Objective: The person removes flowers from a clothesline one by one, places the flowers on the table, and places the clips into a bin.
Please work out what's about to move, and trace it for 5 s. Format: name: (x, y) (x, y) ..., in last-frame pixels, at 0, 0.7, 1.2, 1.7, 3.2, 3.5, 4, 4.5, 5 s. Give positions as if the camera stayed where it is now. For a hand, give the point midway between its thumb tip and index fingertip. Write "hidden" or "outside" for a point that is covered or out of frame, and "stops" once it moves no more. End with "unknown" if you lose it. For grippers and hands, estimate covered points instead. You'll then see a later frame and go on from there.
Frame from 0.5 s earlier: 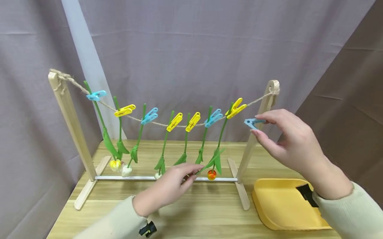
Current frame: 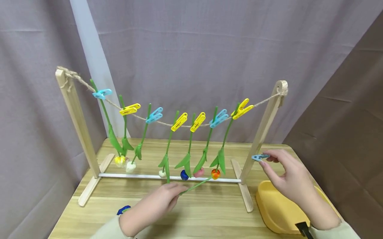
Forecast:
blue tulip: (165, 198) (133, 213) (128, 213) (127, 214) (111, 215) stops
pale blue clip: (260, 157) (274, 181) (268, 190) (267, 196) (268, 202) stops
left hand: (190, 190) (167, 206) (160, 209) (161, 210) (182, 201) (199, 190) (222, 167) (232, 149) (234, 141)
right hand: (267, 157) (277, 180) (274, 190) (273, 196) (270, 176) (267, 157) (260, 125) (249, 108) (251, 103)

